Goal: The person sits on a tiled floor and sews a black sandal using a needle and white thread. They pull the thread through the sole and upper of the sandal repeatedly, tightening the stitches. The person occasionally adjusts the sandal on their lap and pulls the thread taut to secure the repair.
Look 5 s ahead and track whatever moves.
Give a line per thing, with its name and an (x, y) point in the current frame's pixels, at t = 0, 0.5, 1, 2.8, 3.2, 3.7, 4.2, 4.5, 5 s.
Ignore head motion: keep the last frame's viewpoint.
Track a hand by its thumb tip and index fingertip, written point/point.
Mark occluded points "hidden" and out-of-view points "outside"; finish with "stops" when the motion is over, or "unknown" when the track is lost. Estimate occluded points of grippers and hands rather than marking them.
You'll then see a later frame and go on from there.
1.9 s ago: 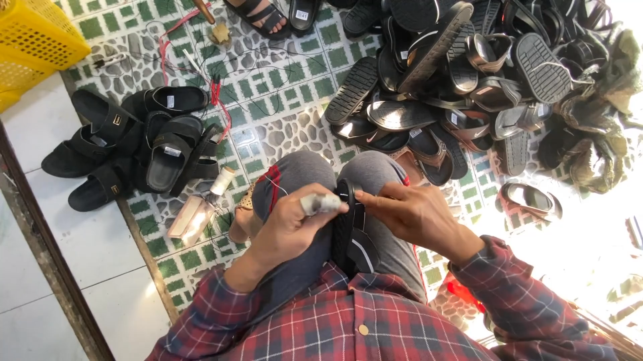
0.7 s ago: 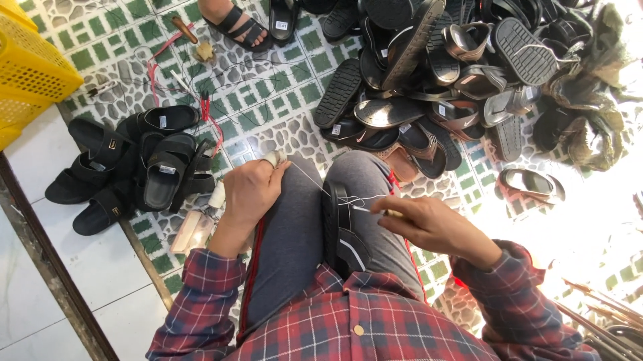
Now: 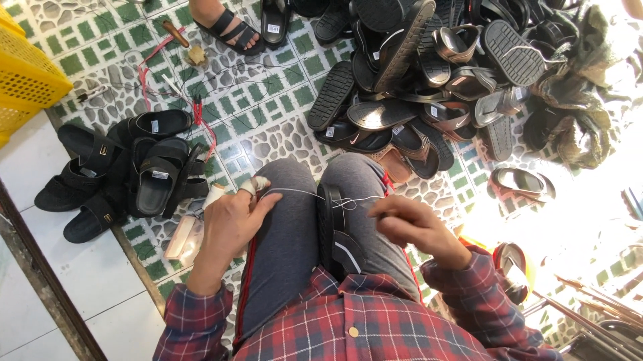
black sandal with white-striped strap: (339, 231) (339, 231) (339, 231) hidden (344, 233) (350, 238) (348, 229) (330, 213) (319, 204)
wooden-handled sewing awl: (387, 214) (379, 217) (385, 211) hidden (391, 212) (394, 208) (412, 198) (395, 208) (364, 205)
white thread: (327, 198) (329, 200) (330, 195) hidden (366, 194) (377, 188) (376, 183) (363, 198) (319, 192)
left hand: (276, 198)/(251, 215) (278, 215)/(247, 234) (286, 215)/(271, 199) unknown
right hand: (385, 221)/(370, 214) (372, 225)/(362, 212) (375, 222)/(371, 209) (337, 221)/(337, 202) (371, 213)/(370, 193) (377, 206)/(375, 197) (389, 195)/(394, 189) (370, 209)/(376, 185) (344, 214)/(349, 206)

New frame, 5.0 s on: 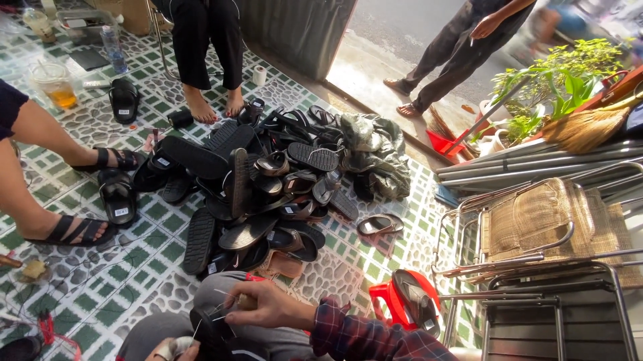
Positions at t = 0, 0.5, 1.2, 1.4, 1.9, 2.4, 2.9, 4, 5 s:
black sandal with white-striped strap: (219, 337) (218, 352) (224, 340) (228, 339) (218, 341) (243, 343) (249, 338) (214, 333) (221, 336)
wooden-handled sewing awl: (241, 303) (258, 293) (242, 288) (245, 287) (242, 286) (277, 304) (282, 282) (246, 293) (225, 294)
white thread: (206, 321) (219, 309) (217, 297) (224, 290) (219, 291) (247, 295) (257, 284) (198, 322) (202, 316)
left hand: (200, 349)/(202, 348) (170, 305)/(187, 311) (185, 261)/(196, 277) (192, 256)/(203, 272) (195, 274)/(203, 284) (235, 290)/(227, 289) (242, 286)/(233, 287) outside (227, 319)/(198, 291)
right hand: (227, 321)/(229, 311) (248, 302)/(240, 293) (239, 285)/(227, 287) (245, 273)/(241, 283) (239, 294)/(232, 280) (270, 319)/(269, 313) (278, 292)/(269, 278) (249, 303)/(225, 294) (229, 295)/(206, 304)

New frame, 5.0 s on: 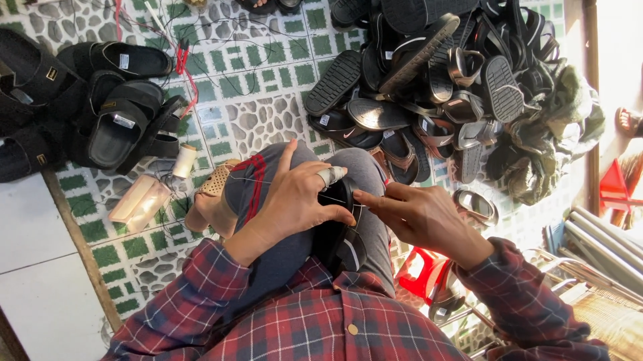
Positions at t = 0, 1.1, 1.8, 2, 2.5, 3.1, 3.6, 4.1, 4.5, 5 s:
black sandal with white-striped strap: (340, 229) (345, 223) (344, 225) (344, 225) (344, 225) (344, 225) (344, 225) (340, 228) (325, 214) (316, 217)
wooden-handled sewing awl: (378, 205) (379, 201) (392, 236) (395, 212) (389, 215) (543, 183) (372, 195) (377, 200) (361, 233) (336, 237)
white thread: (340, 201) (344, 201) (356, 201) (358, 199) (357, 199) (367, 201) (347, 189) (346, 190) (417, 231) (397, 230)
left hand: (357, 222)/(344, 169) (339, 210)/(334, 212) (316, 161)/(299, 177) (322, 178)/(301, 186) (308, 200)/(279, 209) (311, 180)/(328, 198) (274, 44)/(280, 73) (334, 182)/(323, 144) (326, 228)/(319, 159) (310, 232)/(304, 180)
right hand: (379, 208)/(355, 198) (380, 209)/(363, 200) (396, 242)/(376, 228) (393, 223)/(381, 204) (383, 225)/(374, 213) (537, 201)/(520, 195) (354, 208)/(354, 202) (356, 205)/(352, 191) (337, 240)/(330, 202) (317, 241)/(313, 218)

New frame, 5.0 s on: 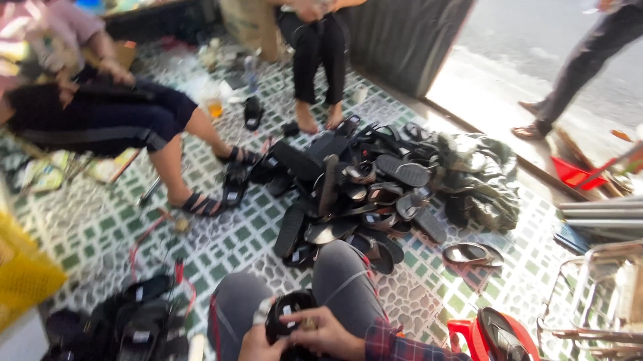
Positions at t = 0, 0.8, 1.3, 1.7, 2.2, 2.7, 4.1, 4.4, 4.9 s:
wooden-handled sewing awl: (307, 324) (325, 312) (318, 308) (316, 305) (317, 302) (318, 303) (340, 319) (328, 321) (349, 322)
white thread: (336, 287) (317, 299) (311, 296) (309, 294) (311, 290) (294, 318) (308, 317) stops
left hand: (292, 335)/(273, 295) (310, 320)/(295, 284) (306, 320)/(292, 285) (306, 320)/(292, 288) (313, 315)/(294, 284) (288, 332)/(282, 338) (263, 310)/(252, 338) (262, 312)/(251, 341) (270, 335)/outside
right hand: (291, 334)/(283, 317) (333, 321)/(311, 310) (325, 314)/(302, 306) (326, 308)/(303, 304) (323, 307)/(302, 301) (322, 310)/(305, 305) (339, 333)/(330, 322) (329, 330)/(319, 322) (355, 316)/(350, 313)

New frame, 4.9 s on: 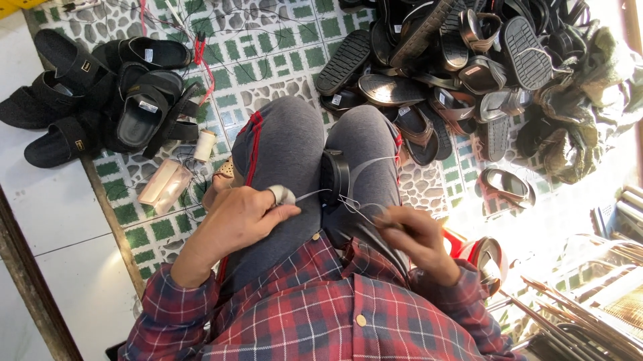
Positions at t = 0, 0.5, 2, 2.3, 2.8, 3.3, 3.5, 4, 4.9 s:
wooden-handled sewing awl: (390, 223) (454, 199) (375, 193) (365, 182) (360, 187) (369, 191) (371, 189) (394, 212) (367, 212)
white thread: (344, 200) (357, 202) (365, 181) (355, 179) (329, 193) (334, 188) (336, 189) (353, 191) (344, 197)
left hand: (302, 203)/(264, 221) (297, 155)/(309, 176) (348, 208)/(344, 154) (351, 202)/(342, 149) (310, 202)/(298, 205) (330, 192)/(329, 194) (333, 195)/(329, 188) (302, 180)/(298, 191) (329, 218)/(311, 224)
right hand: (400, 220)/(395, 215) (448, 192)/(451, 165) (372, 200)/(346, 186) (367, 189)/(346, 181) (360, 194)/(345, 184) (367, 198)/(350, 190) (369, 197)/(352, 190) (402, 220)/(381, 205) (363, 219)/(359, 206)

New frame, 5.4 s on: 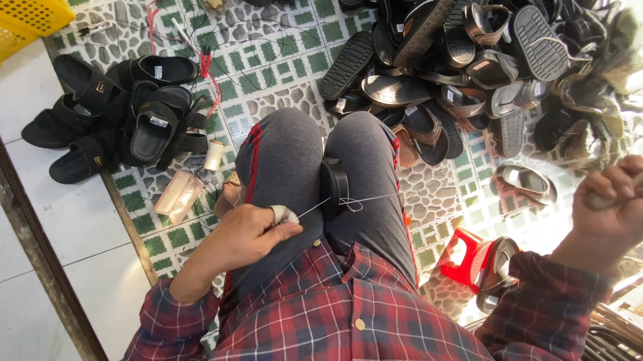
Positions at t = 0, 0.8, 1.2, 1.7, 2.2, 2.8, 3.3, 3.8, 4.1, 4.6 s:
wooden-handled sewing awl: (601, 199) (375, 172) (365, 189) (363, 190) (357, 184) (362, 216) (397, 216) (390, 202) (445, 186) (365, 230)
white thread: (347, 202) (329, 184) (349, 177) (349, 173) (343, 166) (344, 193) (357, 206) (346, 207) (356, 216) (340, 216)
left hand: (299, 227)/(269, 235) (253, 58)/(262, 93) (315, 170)/(310, 137) (343, 209)/(333, 162) (347, 202)/(331, 156) (321, 212)/(321, 217) (334, 210)/(325, 207) (296, 184)/(277, 205) (338, 225)/(313, 240) (333, 233)/(310, 242)
right hand: outside/(631, 171) (360, 180)/(353, 164) (373, 202)/(350, 186) (371, 200)/(346, 184) (355, 194)/(344, 184) (367, 226)/(344, 215) (406, 231)/(380, 216) (388, 194)/(374, 169) (429, 182)/(429, 174) (364, 235)/(355, 226)

